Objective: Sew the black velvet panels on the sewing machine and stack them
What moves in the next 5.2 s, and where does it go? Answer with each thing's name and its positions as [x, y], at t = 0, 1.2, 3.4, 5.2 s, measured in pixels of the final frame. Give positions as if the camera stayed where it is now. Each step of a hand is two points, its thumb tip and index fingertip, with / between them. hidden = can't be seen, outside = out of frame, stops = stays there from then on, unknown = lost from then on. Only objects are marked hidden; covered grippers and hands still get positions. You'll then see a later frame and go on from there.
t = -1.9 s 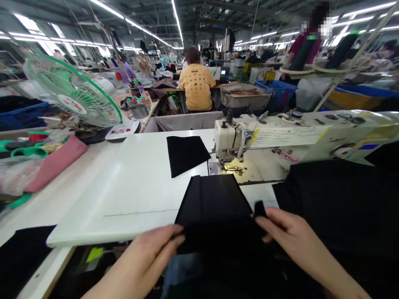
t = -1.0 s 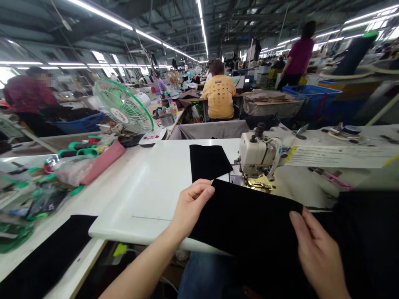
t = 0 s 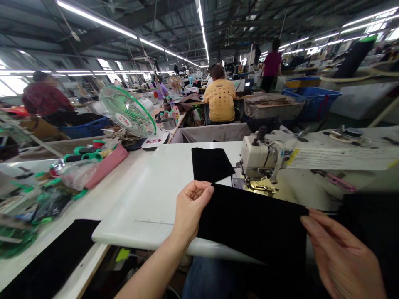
black velvet panel: [252, 224] [231, 227] [220, 166] [220, 166]
black velvet panel: hidden hidden [353, 215] [234, 213]
left hand: [212, 187]/[208, 189] [243, 186]/[243, 186] [313, 223]/[305, 191] [244, 156]/[260, 140]

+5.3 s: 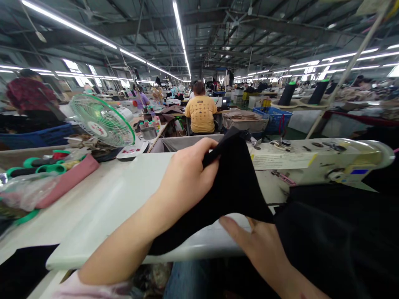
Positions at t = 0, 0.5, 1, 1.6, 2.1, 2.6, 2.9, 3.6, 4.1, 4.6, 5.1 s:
black velvet panel: [228, 187] [223, 220] [219, 249] [216, 223] [216, 224] [219, 230] [215, 233] [218, 232] [218, 232] [220, 232] [223, 234]

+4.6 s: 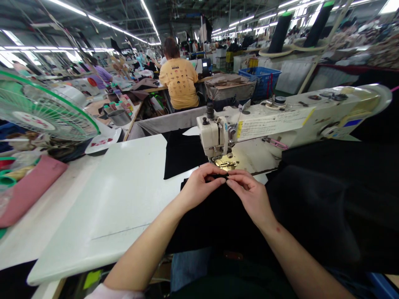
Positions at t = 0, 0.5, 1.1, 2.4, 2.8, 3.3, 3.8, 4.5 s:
black velvet panel: [211, 216] [214, 217] [214, 216] [215, 207] [213, 206] [205, 207] [194, 221] [197, 207]
left hand: [224, 180]/[226, 176] [223, 181]/[225, 181] [225, 179]/[222, 182] [179, 184]/[181, 183] [175, 181]/[173, 182] [167, 178]/[158, 180] [201, 169]/[204, 170] [210, 165]/[209, 163]
right hand: [229, 180]/[227, 182] [230, 180]/[230, 182] [230, 178]/[232, 180] [248, 176]/[251, 174] [250, 179]/[252, 174] [245, 184]/[247, 180] [234, 229]/[235, 231] [236, 220]/[229, 221]

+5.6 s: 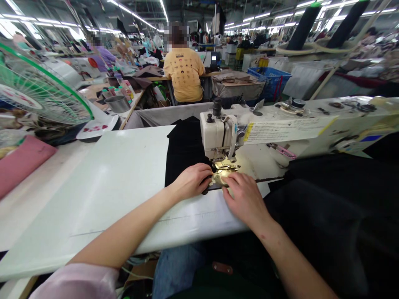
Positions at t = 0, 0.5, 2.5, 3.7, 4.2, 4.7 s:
black velvet panel: [185, 154] [183, 154] [168, 149] [170, 161] stops
black velvet panel: hidden [311, 229] [204, 236] [188, 225] hidden [207, 247]
left hand: [211, 179]/[214, 178] [210, 172]/[212, 168] [194, 143]/[189, 133] [133, 189]/[170, 163] unknown
right hand: [227, 186]/[223, 180] [292, 196]/[286, 192] [214, 221]/[211, 222] [206, 186]/[195, 179] unknown

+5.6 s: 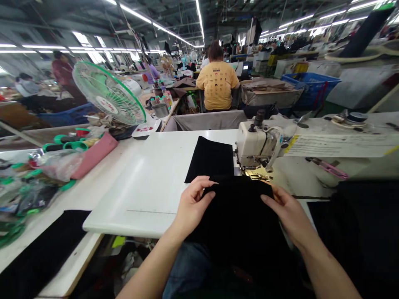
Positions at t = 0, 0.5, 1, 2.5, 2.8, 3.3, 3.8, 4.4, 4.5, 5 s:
black velvet panel: [237, 218] [233, 224] [232, 226] [238, 226] [225, 239] [229, 219] [226, 206] [225, 184] [225, 173] [221, 151]
left hand: [214, 194]/[216, 189] [204, 192]/[205, 186] [199, 187]/[197, 185] [199, 187]/[187, 186] [222, 179]/[216, 178] [238, 175]/[237, 174] [239, 170]/[239, 166] [240, 218]/[255, 218] [241, 207]/[252, 208] [238, 176]/[245, 177]
right hand: [261, 193]/[261, 193] [268, 197]/[265, 193] [284, 200]/[283, 193] [278, 213]/[283, 212] [277, 298]/outside [270, 248]/[260, 245] [266, 239]/[255, 236] [257, 218]/[247, 213] [254, 206]/[248, 203] [325, 203]/[322, 195]

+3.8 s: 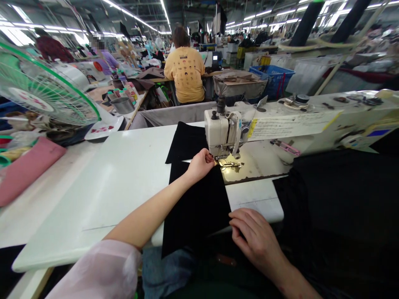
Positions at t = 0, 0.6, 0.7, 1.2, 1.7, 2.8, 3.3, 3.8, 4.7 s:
black velvet panel: [196, 203] [193, 180] [193, 169] [189, 146] [184, 147] stops
black velvet panel: hidden hidden hidden hidden [333, 213] [347, 207] [259, 224] [208, 234] [206, 201]
left hand: [213, 162]/[212, 158] [216, 211]/[229, 207] [215, 199]/[226, 198] [211, 169]/[218, 169] [206, 162]/[210, 157] [272, 182]/[269, 181] unknown
right hand: [239, 225]/[229, 225] [231, 207]/[222, 205] [228, 195]/[222, 194] [284, 181]/[282, 174] [325, 194]/[328, 195] [323, 209]/[331, 176] unknown

